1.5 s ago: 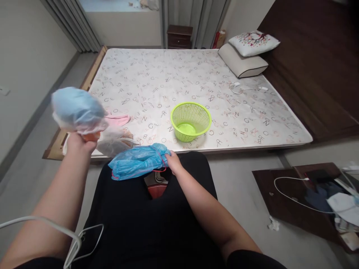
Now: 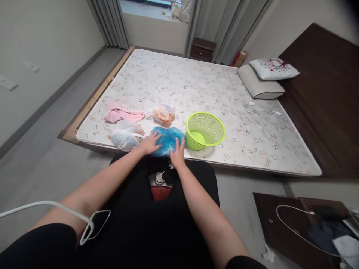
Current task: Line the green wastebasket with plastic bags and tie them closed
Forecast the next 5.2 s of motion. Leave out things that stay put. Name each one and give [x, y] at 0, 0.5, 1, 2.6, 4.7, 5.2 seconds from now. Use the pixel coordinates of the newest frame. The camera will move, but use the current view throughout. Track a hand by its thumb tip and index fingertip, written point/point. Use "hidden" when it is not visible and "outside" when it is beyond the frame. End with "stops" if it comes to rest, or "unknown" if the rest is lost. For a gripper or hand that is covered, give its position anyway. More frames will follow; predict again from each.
white plastic bag with orange print: [127, 136] [125, 138] [145, 165] [143, 172] [163, 197] [151, 180]
left hand: [161, 145]/[161, 136] [122, 140]/[115, 138] [141, 162]/[142, 159] unknown
right hand: [170, 150]/[176, 139] [169, 151]/[167, 144] [149, 164]/[148, 152] [162, 194]/[164, 197] unknown

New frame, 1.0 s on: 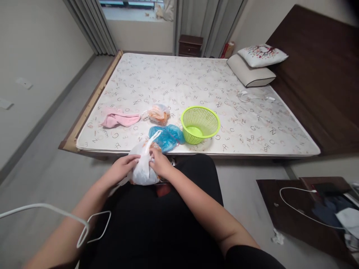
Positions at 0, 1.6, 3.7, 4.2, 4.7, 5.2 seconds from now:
white plastic bag with orange print: [145, 164] [143, 170] [163, 192] [152, 177] [159, 167] [138, 152]
black plastic bag: hidden hidden hidden [182, 171] [161, 102] [125, 114]
right hand: [148, 162]/[147, 151] [162, 187]/[164, 190] unknown

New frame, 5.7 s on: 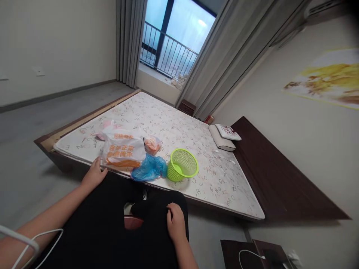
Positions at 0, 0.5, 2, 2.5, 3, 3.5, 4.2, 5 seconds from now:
left hand: [107, 167]/[100, 157] [106, 179]/[104, 172] unknown
right hand: [171, 210]/[167, 207] [177, 199]/[176, 196] [179, 189]/[177, 191] [181, 188]/[178, 191] [182, 188]/[180, 192] stops

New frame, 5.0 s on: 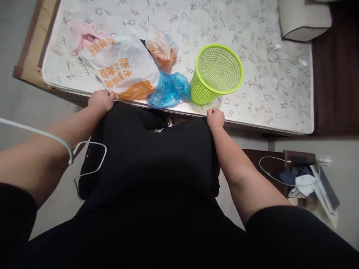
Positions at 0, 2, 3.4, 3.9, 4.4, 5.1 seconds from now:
white plastic bag with orange print: [122, 66] hidden [136, 104] [132, 105] [125, 105] [122, 105]
right hand: [211, 110]/[209, 115] [212, 106]/[207, 111] [156, 130]/[162, 130] [171, 129]/[171, 120] [169, 142]/[161, 140] [158, 120]/[157, 121]

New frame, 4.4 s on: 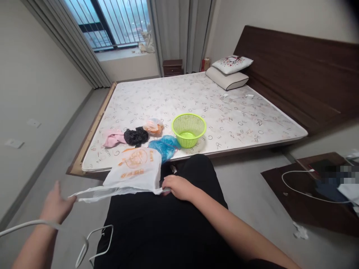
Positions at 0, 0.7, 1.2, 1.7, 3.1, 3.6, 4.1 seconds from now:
white plastic bag with orange print: [134, 170] [132, 170] [140, 162] [143, 156] [184, 142] [180, 133] [178, 128]
left hand: [79, 192]/[62, 177] [116, 190]/[118, 190] unknown
right hand: [169, 189]/[162, 190] [159, 173]/[159, 174] [155, 168]/[152, 165] [170, 160]/[168, 155] [193, 135]/[190, 132] [200, 133]/[203, 134] [200, 139]/[203, 135]

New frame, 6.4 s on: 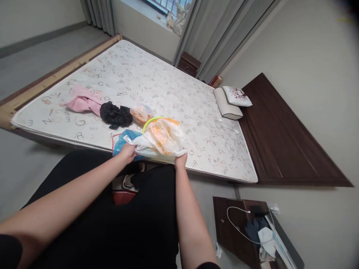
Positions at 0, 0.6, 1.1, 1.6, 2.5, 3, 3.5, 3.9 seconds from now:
white plastic bag with orange print: [160, 139] [164, 138] [162, 147] [161, 141] [163, 147] [160, 150] [159, 156] [159, 155]
green wastebasket: [159, 137] [159, 137] [159, 137] [162, 136] [163, 141] [160, 143] [159, 152] [159, 156]
left hand: [140, 142]/[140, 141] [161, 147]/[168, 133] [166, 141]/[165, 142] [147, 134]/[148, 127] [150, 141]/[151, 130] [153, 145]/[152, 138] [152, 136]/[152, 132] [151, 132]/[150, 135]
right hand: [177, 149]/[180, 147] [177, 148]/[181, 140] [177, 154]/[179, 143] [178, 151]/[178, 140] [185, 143]/[185, 143] [181, 147]/[181, 147] [184, 146]/[183, 148] [183, 140]/[180, 150]

